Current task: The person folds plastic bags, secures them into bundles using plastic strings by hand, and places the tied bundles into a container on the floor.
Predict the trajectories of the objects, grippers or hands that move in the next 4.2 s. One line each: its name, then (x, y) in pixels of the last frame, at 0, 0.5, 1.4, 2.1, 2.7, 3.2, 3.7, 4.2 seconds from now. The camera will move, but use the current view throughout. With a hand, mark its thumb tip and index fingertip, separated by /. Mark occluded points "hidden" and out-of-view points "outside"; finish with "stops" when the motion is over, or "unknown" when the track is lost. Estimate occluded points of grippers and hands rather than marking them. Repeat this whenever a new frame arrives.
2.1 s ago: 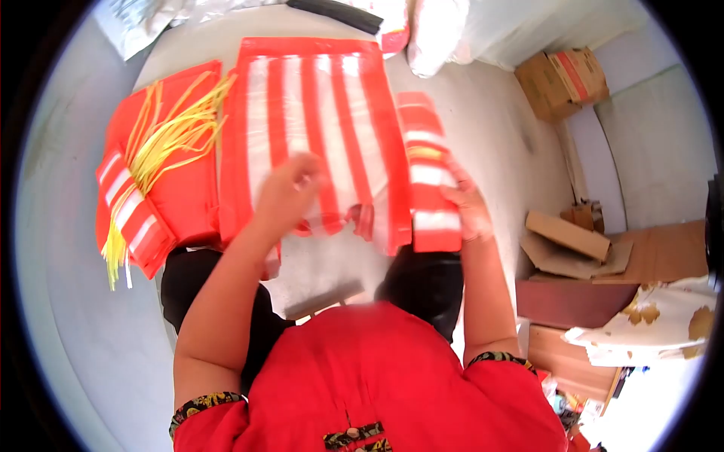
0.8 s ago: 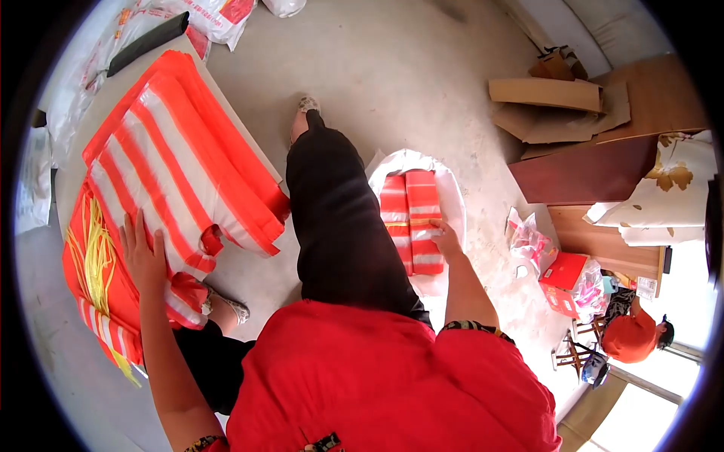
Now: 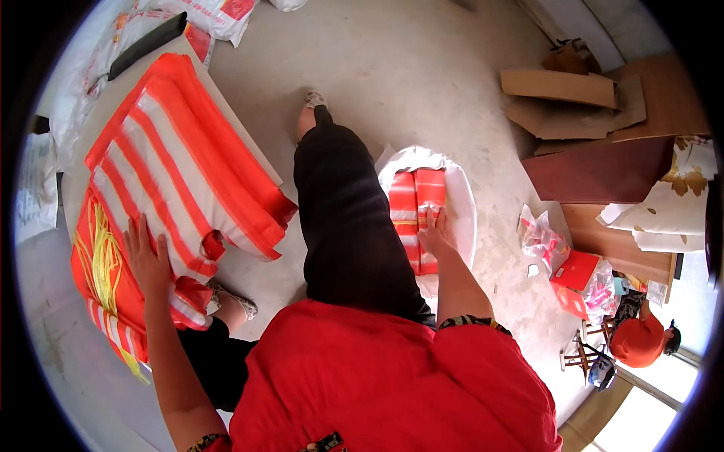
red-and-white striped plastic bags: (170, 186) (170, 186) (170, 186) (170, 186) (163, 188) (157, 187) stops
left hand: (158, 235)/(141, 216) (163, 236)/(141, 217) (149, 235)/(130, 216) (145, 234)/(127, 215) (143, 243)/(125, 221) (156, 257)/(152, 249) (112, 279)/(114, 269) (140, 303)/(129, 278)
right hand: (421, 230)/(430, 209) (433, 183)/(447, 166) (178, 209)/(161, 183) (193, 230)/(176, 231) (166, 239)/(164, 239) (157, 257)/(142, 232) (150, 237)/(151, 228) (169, 251)/(166, 243)

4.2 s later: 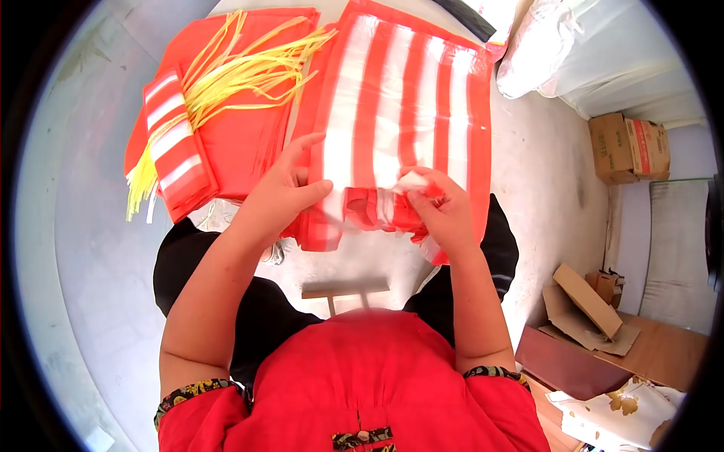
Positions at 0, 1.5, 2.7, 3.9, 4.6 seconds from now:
left hand: (331, 186)/(321, 142) (346, 172)/(354, 153) (386, 218)/(421, 196) (380, 214)/(424, 198) (380, 216)/(420, 204)
right hand: (411, 192)/(409, 181) (412, 183)/(410, 171) (481, 204)/(484, 191) (482, 208)/(485, 189) (486, 244)/(464, 228)

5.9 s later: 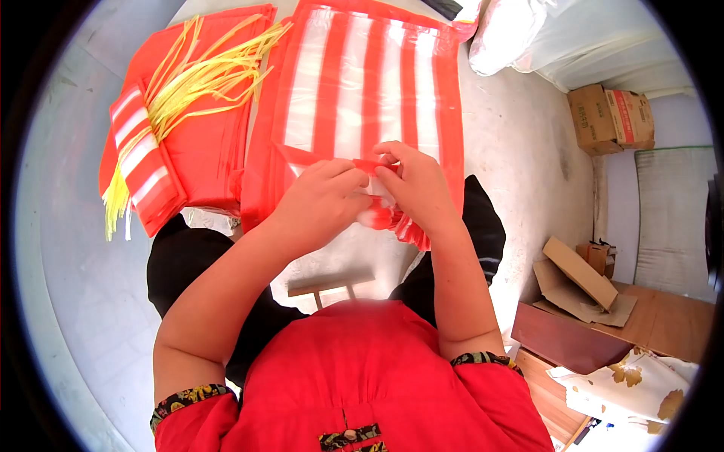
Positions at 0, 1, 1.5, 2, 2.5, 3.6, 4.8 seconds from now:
left hand: (358, 205)/(365, 199) (356, 187)/(366, 162) (336, 182)/(353, 163) (303, 177)/(302, 170) (279, 154)/(280, 138) (278, 141)/(273, 137) (273, 164)/(296, 134)
right hand: (384, 168)/(379, 150) (384, 197)/(380, 177) (394, 186)/(383, 168) (401, 177)/(393, 170) (383, 138)/(384, 137) (435, 161)/(428, 158) (438, 180)/(429, 161)

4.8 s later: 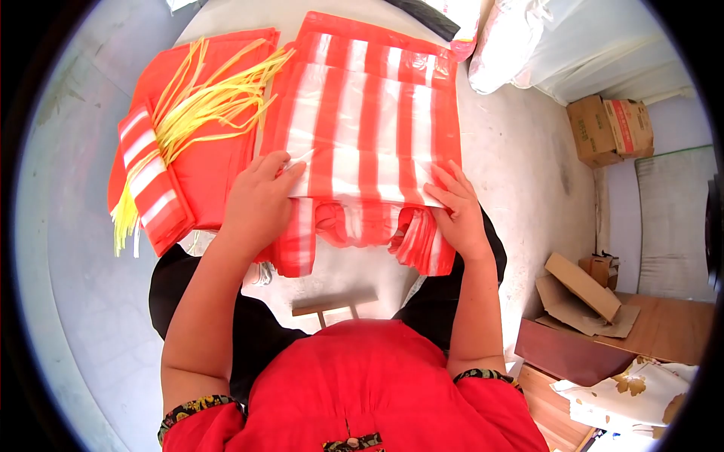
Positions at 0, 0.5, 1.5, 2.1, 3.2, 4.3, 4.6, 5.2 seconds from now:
red-and-white striped plastic bags: (366, 138) (373, 149) (371, 169) (368, 169) (371, 165) (371, 161) stops
left hand: (279, 192)/(300, 163) (285, 185)/(288, 178) (293, 157)/(285, 138) (343, 216)/(348, 168) (312, 193)/(332, 161) (292, 146)/(283, 142) (323, 163)/(326, 128) (329, 173)/(349, 150)
right hand: (437, 206)/(428, 188) (453, 202)/(448, 196) (450, 174)/(454, 168) (379, 216)/(382, 166) (432, 201)/(416, 172) (454, 153)/(454, 147) (427, 167)/(435, 139) (408, 179)/(397, 156)

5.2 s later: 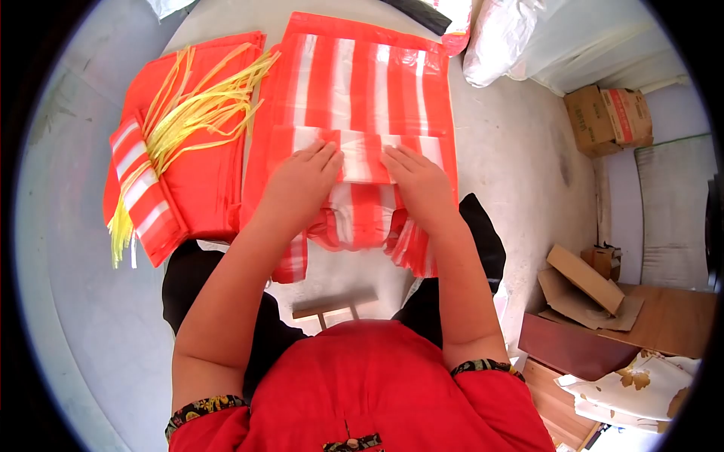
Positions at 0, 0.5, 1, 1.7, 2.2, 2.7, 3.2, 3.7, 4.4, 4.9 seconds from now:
red-and-white striped plastic bags: (362, 157) (387, 127) (314, 164) (308, 176) (379, 145) (255, 175) (268, 171) (275, 175) stops
yellow plastic string: hidden hidden hidden (217, 144) (313, 163) (266, 155) (363, 137) (341, 147) (343, 151) (307, 142)
left hand: (318, 177)/(337, 153) (309, 171)/(318, 161) (316, 213)/(298, 162) (230, 164)/(224, 148) (339, 185)/(350, 171) (258, 157)/(255, 148) (254, 157)/(259, 153) (257, 142)/(264, 143) (264, 143)/(265, 142) (292, 151)/(297, 139)
right hand: (399, 179)/(387, 157) (508, 132)/(542, 115) (330, 164)/(365, 118) (340, 163)/(369, 126) (423, 152)/(461, 107) (292, 181)/(324, 112) (332, 163)/(333, 130) (358, 146)/(363, 143) (388, 127)/(356, 140) (309, 129)/(292, 117)

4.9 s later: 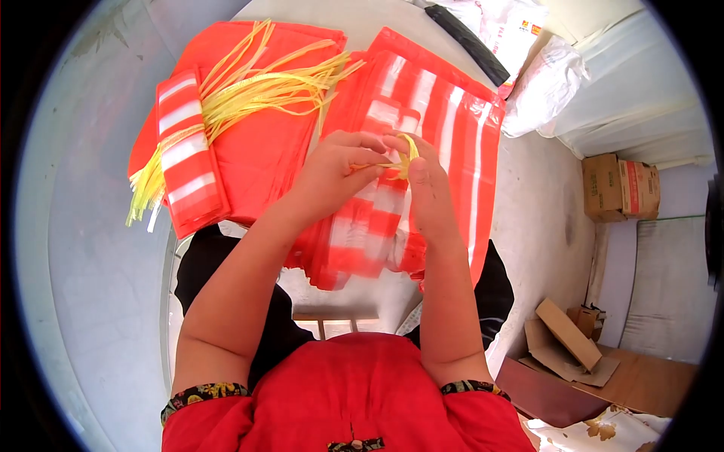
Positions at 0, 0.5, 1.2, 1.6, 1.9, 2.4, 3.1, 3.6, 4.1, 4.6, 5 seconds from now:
red-and-white striped plastic bags: (378, 190) (378, 190) (378, 190) (378, 190) (378, 190) (379, 193) (375, 199) (380, 203) (377, 206) stops
yellow plastic string: (398, 165) (402, 160) (385, 156) (387, 168) (379, 166) (377, 172) (382, 153) (390, 193) (395, 195) (389, 176) (381, 176)
left hand: (378, 168)/(386, 158) (385, 167)/(393, 159) (383, 171)/(381, 168) (374, 169)/(382, 163) (364, 164)/(362, 154) (361, 180)/(352, 161) (379, 184)/(390, 173) (384, 183)/(387, 170) (377, 179)/(371, 180) (377, 184)/(371, 183) (372, 187)/(366, 182)
right hand: (411, 157)/(390, 137) (434, 161)/(404, 135) (401, 174)/(395, 158) (390, 181)/(391, 173) (401, 173)/(402, 161) (411, 183)/(416, 185) (380, 179)/(384, 175) (387, 176)/(385, 181) (382, 186)/(393, 179) (385, 189)/(384, 166) (387, 186)/(384, 172)

